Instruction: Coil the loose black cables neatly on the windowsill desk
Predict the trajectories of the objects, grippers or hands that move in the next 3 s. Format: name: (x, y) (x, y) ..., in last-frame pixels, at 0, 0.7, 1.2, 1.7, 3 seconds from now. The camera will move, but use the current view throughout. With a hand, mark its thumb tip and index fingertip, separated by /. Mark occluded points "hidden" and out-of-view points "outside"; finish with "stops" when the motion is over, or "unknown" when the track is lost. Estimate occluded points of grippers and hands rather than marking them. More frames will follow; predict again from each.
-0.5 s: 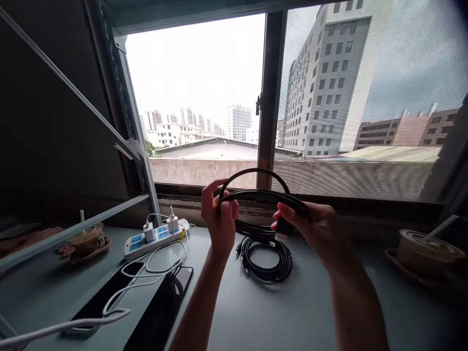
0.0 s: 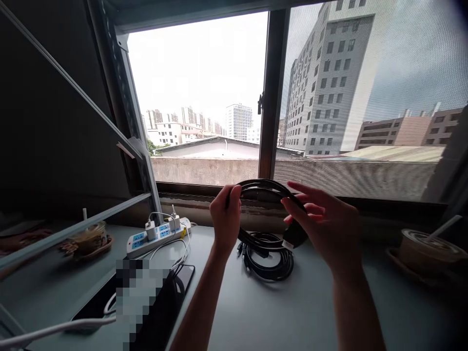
black cable coil: (265, 214) (265, 226) (255, 213) (245, 233) (270, 256)
left hand: (239, 186)/(242, 202) (260, 189)/(252, 201) (248, 186)/(236, 207) (255, 202)/(238, 217) (260, 236)/(254, 230)
right hand: (283, 203)/(285, 188) (279, 196)/(275, 188) (267, 208)/(268, 181) (276, 207)/(270, 195) (276, 235)/(273, 231)

